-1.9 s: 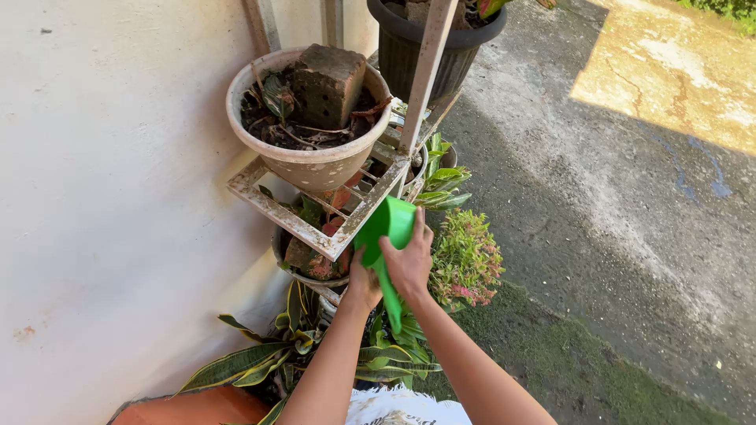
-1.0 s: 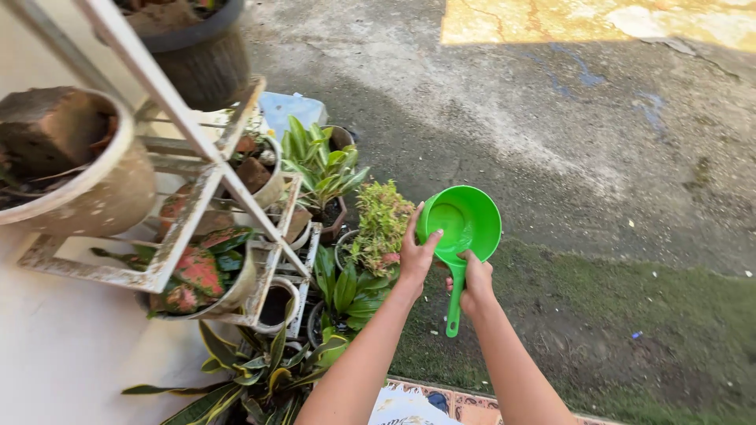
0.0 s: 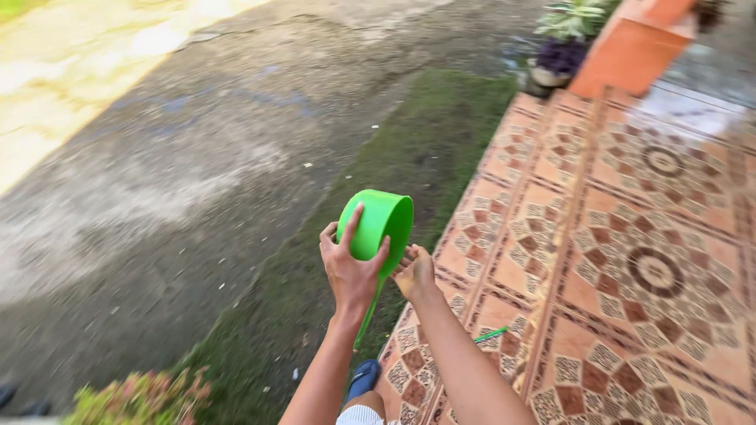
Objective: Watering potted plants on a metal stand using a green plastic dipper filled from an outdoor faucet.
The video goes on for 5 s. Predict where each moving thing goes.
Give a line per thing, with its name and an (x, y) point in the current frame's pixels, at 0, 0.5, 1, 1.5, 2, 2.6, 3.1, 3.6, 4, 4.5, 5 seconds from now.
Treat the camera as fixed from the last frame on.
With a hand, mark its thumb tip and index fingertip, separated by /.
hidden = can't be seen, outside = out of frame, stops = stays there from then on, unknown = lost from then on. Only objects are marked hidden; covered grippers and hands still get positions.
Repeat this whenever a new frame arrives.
green plastic dipper: (376, 228) (384, 108) (513, 66) (719, 44) outside outside outside outside outside outside outside
left hand: (387, 242)/(357, 206) (400, 123)/(384, 99) (513, 66)/(491, 51) (698, 38)/(672, 51) outside outside outside outside outside outside outside
right hand: (415, 245)/(401, 243) (404, 130)/(401, 123) (519, 74)/(519, 68) (751, 48)/(743, 60) outside outside outside outside outside outside outside

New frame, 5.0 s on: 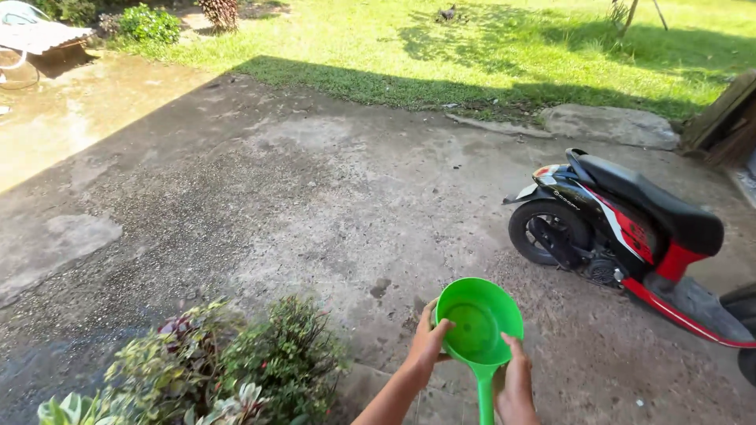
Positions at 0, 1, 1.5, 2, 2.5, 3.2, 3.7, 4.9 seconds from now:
green plastic dipper: (478, 325) (469, 174) (485, 128) (506, 100) (551, 79) (608, 62) (633, 51) (709, 44)
left hand: (449, 325)/(439, 301) (455, 166)/(450, 163) (474, 121)/(468, 121) (495, 94)/(490, 98) (543, 72)/(543, 76) (600, 55)/(599, 58) (626, 46)/(625, 51) (701, 48)/(698, 52)
right hand: (507, 335)/(497, 330) (488, 169)/(480, 173) (501, 126)/(496, 128) (520, 96)/(517, 100) (564, 78)/(562, 82) (621, 63)/(617, 67) (644, 48)/(643, 53) (718, 43)/(722, 48)

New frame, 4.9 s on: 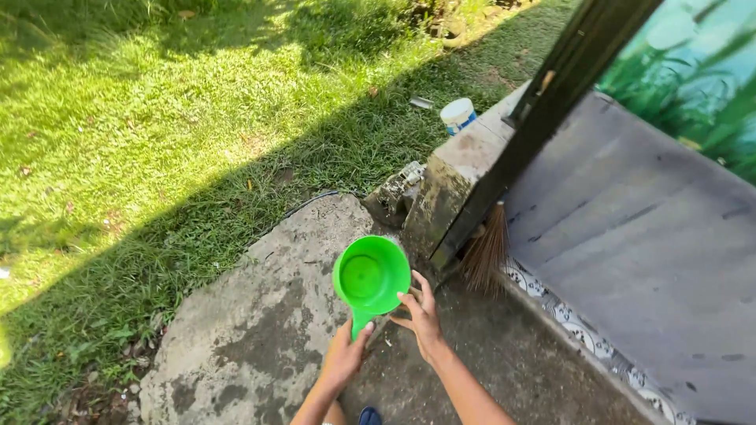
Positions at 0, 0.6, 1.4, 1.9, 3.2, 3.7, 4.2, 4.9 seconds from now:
green plastic dipper: (371, 276) (361, 176) (385, 191) (388, 193) (393, 191) stops
metal faucet handle: hidden (412, 157) (423, 176) stops
left hand: (368, 323)/(368, 323) (362, 194)/(363, 203) (386, 205)/(385, 210) (391, 208)/(389, 217) (394, 207)/(394, 216) stops
right hand: (402, 295)/(412, 273) (404, 164)/(406, 169) (413, 180)/(422, 184) stops

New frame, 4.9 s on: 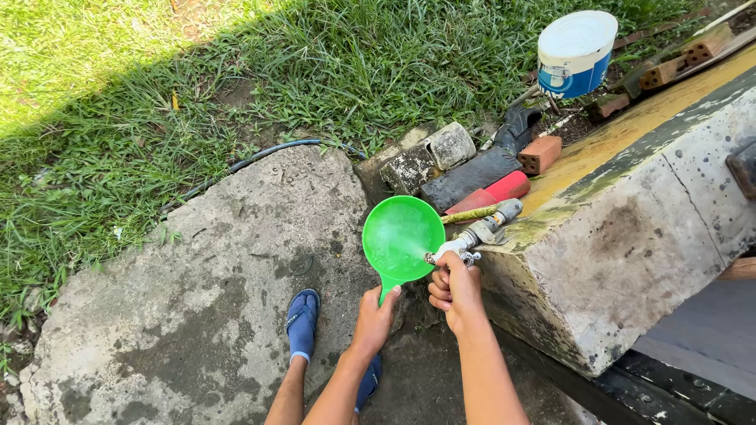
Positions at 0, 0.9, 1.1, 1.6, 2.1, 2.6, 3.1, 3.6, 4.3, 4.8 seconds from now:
right hand: (440, 259)/(456, 278) (439, 258)/(452, 277) (439, 259)/(452, 278) (438, 259)/(452, 278) (439, 258)/(452, 277) (438, 258)/(453, 279) (439, 259)/(453, 278) (439, 258)/(453, 278) (440, 259)/(453, 277) (466, 277)/(478, 268)

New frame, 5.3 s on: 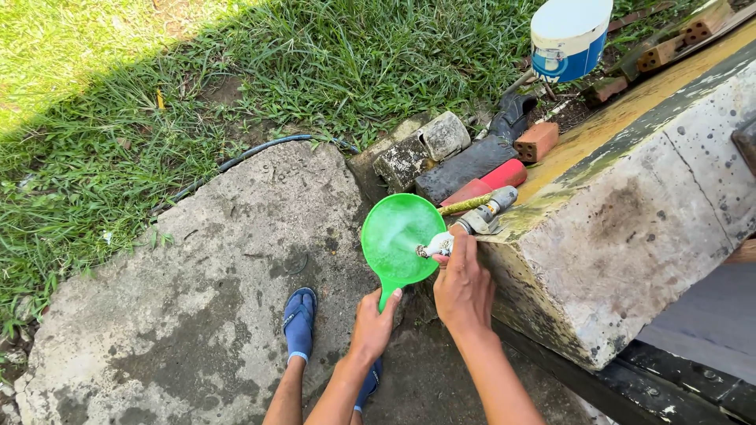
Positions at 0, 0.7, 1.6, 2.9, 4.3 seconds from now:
green plastic dipper: (404, 240) (393, 238) (313, 224) outside hidden
left hand: (399, 290)/(394, 304) (389, 286)/(383, 300) (311, 287)/(317, 303) outside unknown
right hand: (447, 258)/(452, 231) (445, 241)/(458, 238) (339, 225)/(350, 198) outside unknown

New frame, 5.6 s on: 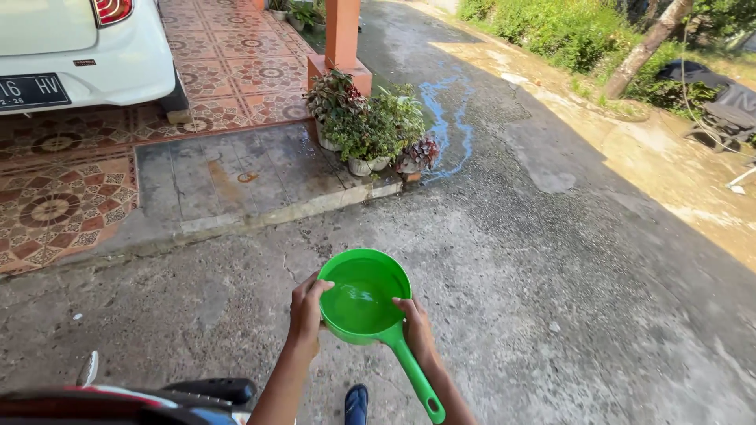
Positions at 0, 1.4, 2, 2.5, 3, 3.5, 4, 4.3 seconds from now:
green plastic dipper: (365, 297) (298, 37) outside outside outside outside outside outside
left hand: (328, 284)/(335, 270) (280, 27)/(280, 29) outside outside outside outside outside outside
right hand: (399, 302)/(391, 290) (314, 39)/(309, 44) outside outside outside outside outside outside

